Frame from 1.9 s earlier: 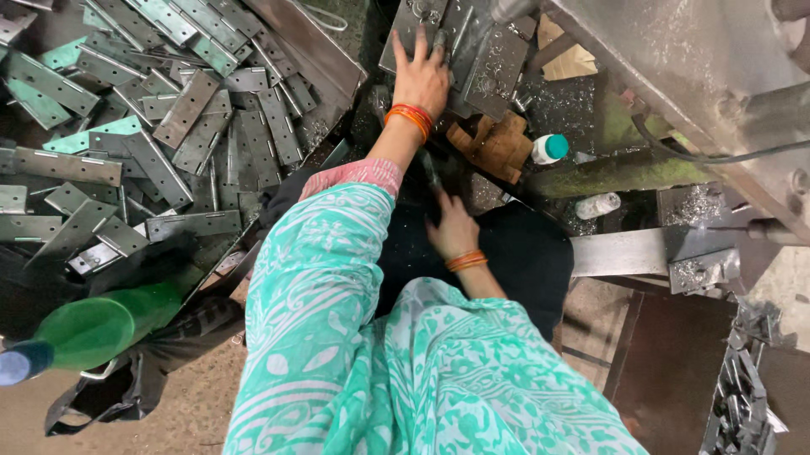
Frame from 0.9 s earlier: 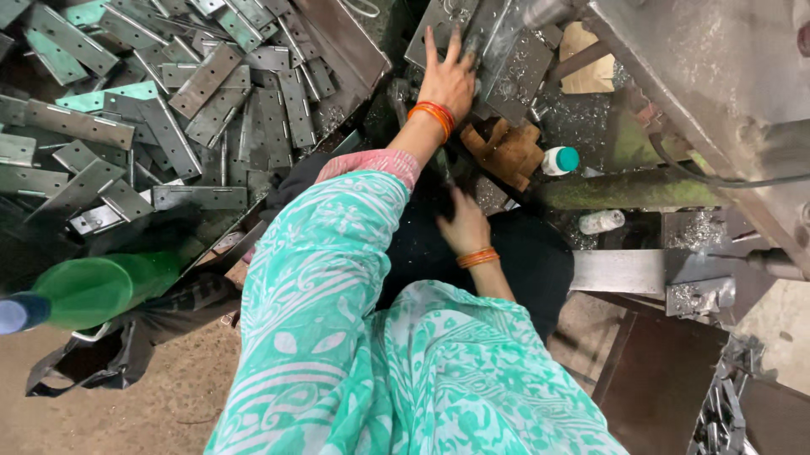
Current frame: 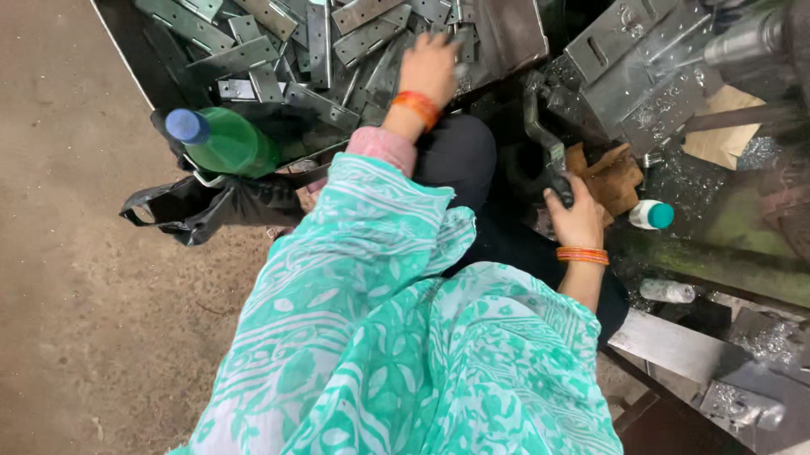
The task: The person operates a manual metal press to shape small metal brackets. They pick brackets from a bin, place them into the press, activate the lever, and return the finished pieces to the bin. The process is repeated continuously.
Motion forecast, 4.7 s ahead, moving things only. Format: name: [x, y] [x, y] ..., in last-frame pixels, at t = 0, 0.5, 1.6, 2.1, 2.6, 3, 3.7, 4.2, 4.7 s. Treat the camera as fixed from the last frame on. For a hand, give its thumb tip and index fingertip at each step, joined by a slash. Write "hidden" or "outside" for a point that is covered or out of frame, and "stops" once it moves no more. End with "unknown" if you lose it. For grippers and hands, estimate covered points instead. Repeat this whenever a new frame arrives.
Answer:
metal lever with black grip: [559, 188] [556, 186] [565, 188] [565, 192] [520, 212] [556, 192] [543, 193] [553, 190] [518, 201]
steel hinge bracket: [671, 53] [671, 53] [671, 53] [689, 42] [689, 39] hidden hidden hidden hidden
steel hinge bracket: [387, 72] [390, 57] [507, 16] [645, 87] [659, 75] [672, 61] [679, 51] [683, 52] [683, 41]
left hand: [459, 70]/[458, 43] [402, 88]/[402, 66] [501, 54]/[482, 9] [577, 124]/[605, 106] [591, 111]/[621, 98] [619, 93]/[612, 84] [632, 81]/[628, 77] [628, 91]/[625, 79] [640, 66]/[637, 57]
right hand: [547, 193]/[563, 175] [542, 189]/[559, 169] [552, 191]/[568, 172] [550, 197]/[572, 174] [508, 212]/[535, 189] [543, 199]/[562, 185] [530, 203]/[550, 185] [540, 198]/[562, 179] [504, 208]/[521, 189]

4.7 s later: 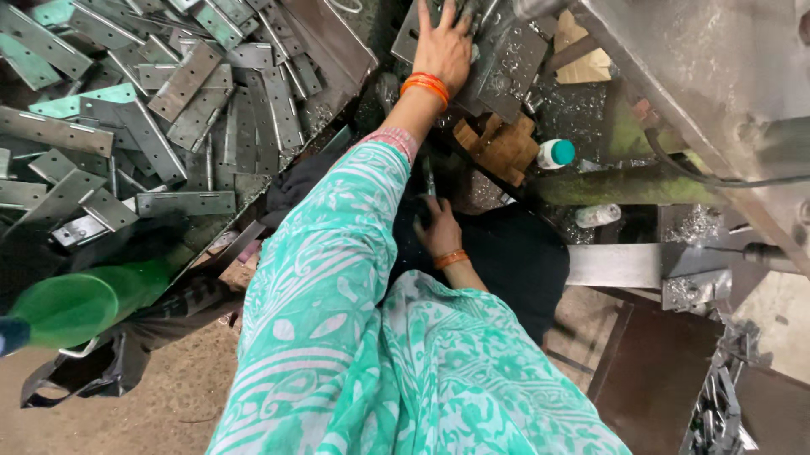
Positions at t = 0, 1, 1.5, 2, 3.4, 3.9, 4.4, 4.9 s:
metal lever with black grip: [427, 212] [455, 185] [467, 209] [467, 209] [444, 213] [438, 213] [446, 198] [447, 195]
steel hinge bracket: [487, 20] [471, 78] [519, 86] [470, 75] [481, 59] [479, 52] [478, 46] [483, 35]
left hand: [467, 51]/[463, 42] [452, 105]/[450, 93] [479, 71]/[472, 67] [449, 121]/[445, 96] [454, 93]/[453, 84] [457, 81]/[454, 75] [460, 86]/[455, 78] [466, 74]/[460, 72]
right hand: [417, 224]/[423, 201] [441, 185]/[455, 159] [548, 106]/[558, 103] [467, 131]/[469, 108] [432, 220]/[442, 192] [428, 217]/[440, 193] [437, 207]/[447, 181] [440, 206]/[451, 179]

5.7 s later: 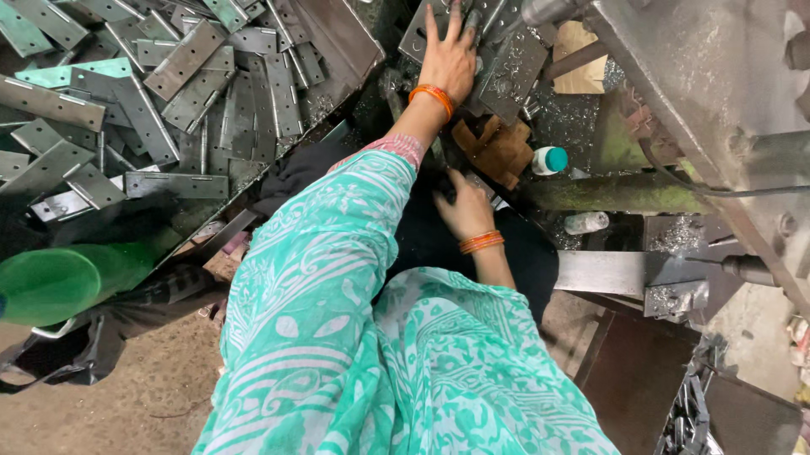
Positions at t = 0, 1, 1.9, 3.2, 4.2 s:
metal lever with black grip: [444, 186] [437, 187] [431, 191] [440, 187] [427, 206]
steel hinge bracket: [496, 19] [472, 17] [472, 17] [500, 18] hidden
steel hinge bracket: hidden [244, 110] [262, 98] [464, 79] [480, 49]
left hand: [476, 57]/[471, 42] [272, 129]/[268, 111] [285, 126]/[273, 96] [437, 127]/[435, 106] [450, 92]/[444, 81]
right hand: [439, 199]/[452, 170] [423, 194]/[431, 170] [419, 200]/[428, 175] [431, 198]/[439, 171] [418, 213]/[432, 183]

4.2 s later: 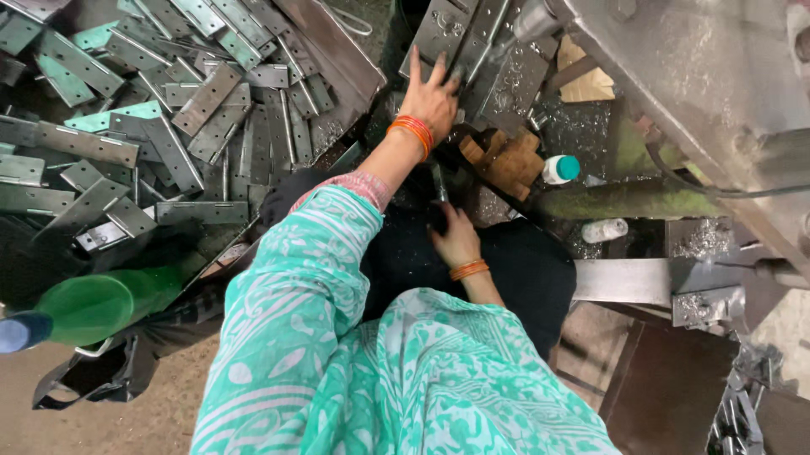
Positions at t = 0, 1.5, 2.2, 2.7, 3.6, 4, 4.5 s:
metal lever with black grip: [438, 217] [447, 193] [438, 201] [443, 198] [459, 216] [459, 216] [435, 221]
steel hinge bracket: [478, 63] [481, 40] [473, 36] [462, 77] [509, 103] [463, 82] [467, 70]
left hand: [452, 107]/[446, 96] [461, 72]/[458, 56] [451, 86]/[444, 80] [440, 117]/[441, 100] [481, 87]/[489, 71] [440, 112]/[440, 93] [448, 116]/[446, 90]
right hand: [430, 224]/[442, 194] [440, 205]/[448, 182] [431, 216]/[442, 189] [435, 209]/[446, 183] [532, 130]/[542, 125] [448, 134]/[455, 118] [426, 229]/[438, 196]

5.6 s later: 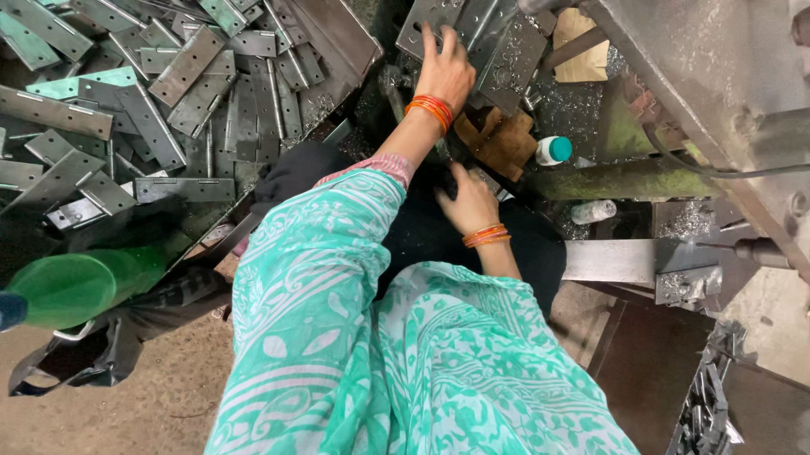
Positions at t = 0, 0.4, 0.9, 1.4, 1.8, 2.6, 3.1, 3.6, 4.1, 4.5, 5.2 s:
metal lever with black grip: [447, 182] [440, 195] [435, 207] [450, 182] [432, 203] [430, 205] [438, 179] [436, 180] [444, 178] [443, 180] [443, 185]
steel hinge bracket: [483, 28] [486, 29] [488, 28] [492, 22] [494, 17] outside outside outside outside outside hidden
steel hinge bracket: hidden hidden hidden hidden hidden hidden [233, 135] [241, 112] [412, 16] [474, 56] [477, 43]
left hand: [458, 81]/[454, 71] [472, 73]/[464, 64] [478, 76]/[469, 72] [471, 68]/[467, 61] [468, 72]/[466, 59] [471, 50]/[469, 33] [257, 136]/[243, 115] [238, 125]/[205, 105] [392, 64]/[393, 23] [447, 114]/[453, 87] [458, 89]/[456, 80]
right hand: [439, 193]/[453, 168] [431, 205]/[441, 178] [428, 207]/[439, 180] [444, 194]/[454, 168] [422, 215]/[430, 191] [419, 212]/[427, 186] [426, 188]/[435, 164] [426, 188]/[433, 165] [434, 189]/[442, 166] [432, 191]/[443, 163] [434, 198]/[444, 168]

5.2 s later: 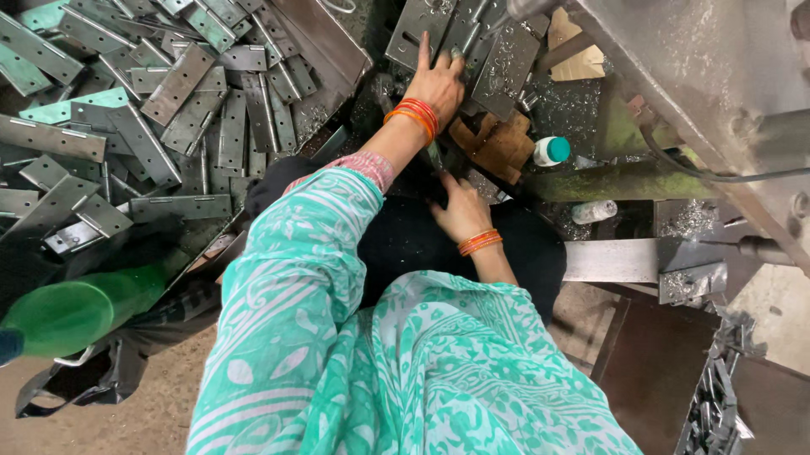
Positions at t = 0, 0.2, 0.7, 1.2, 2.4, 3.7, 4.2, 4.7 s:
metal lever with black grip: [439, 191] [431, 209] [444, 187] [438, 194] [428, 214] [441, 182] [452, 171] [464, 198]
steel hinge bracket: [468, 48] [469, 48] [477, 39] [471, 38] [484, 24] [459, 58] [468, 59] [511, 69]
left hand: [452, 95]/[450, 86] [457, 92]/[453, 86] [454, 89]/[458, 82] [448, 87]/[441, 74] [459, 66]/[456, 56] [441, 108]/[433, 105] [450, 94]/[450, 81] [456, 57]/[450, 29]
right hand: [431, 204]/[440, 174] [422, 213]/[434, 184] [439, 206]/[447, 174] [429, 202]/[438, 172] [416, 218]/[422, 196] [430, 192]/[436, 174] [443, 168]/[455, 147] [529, 105]/[540, 99]

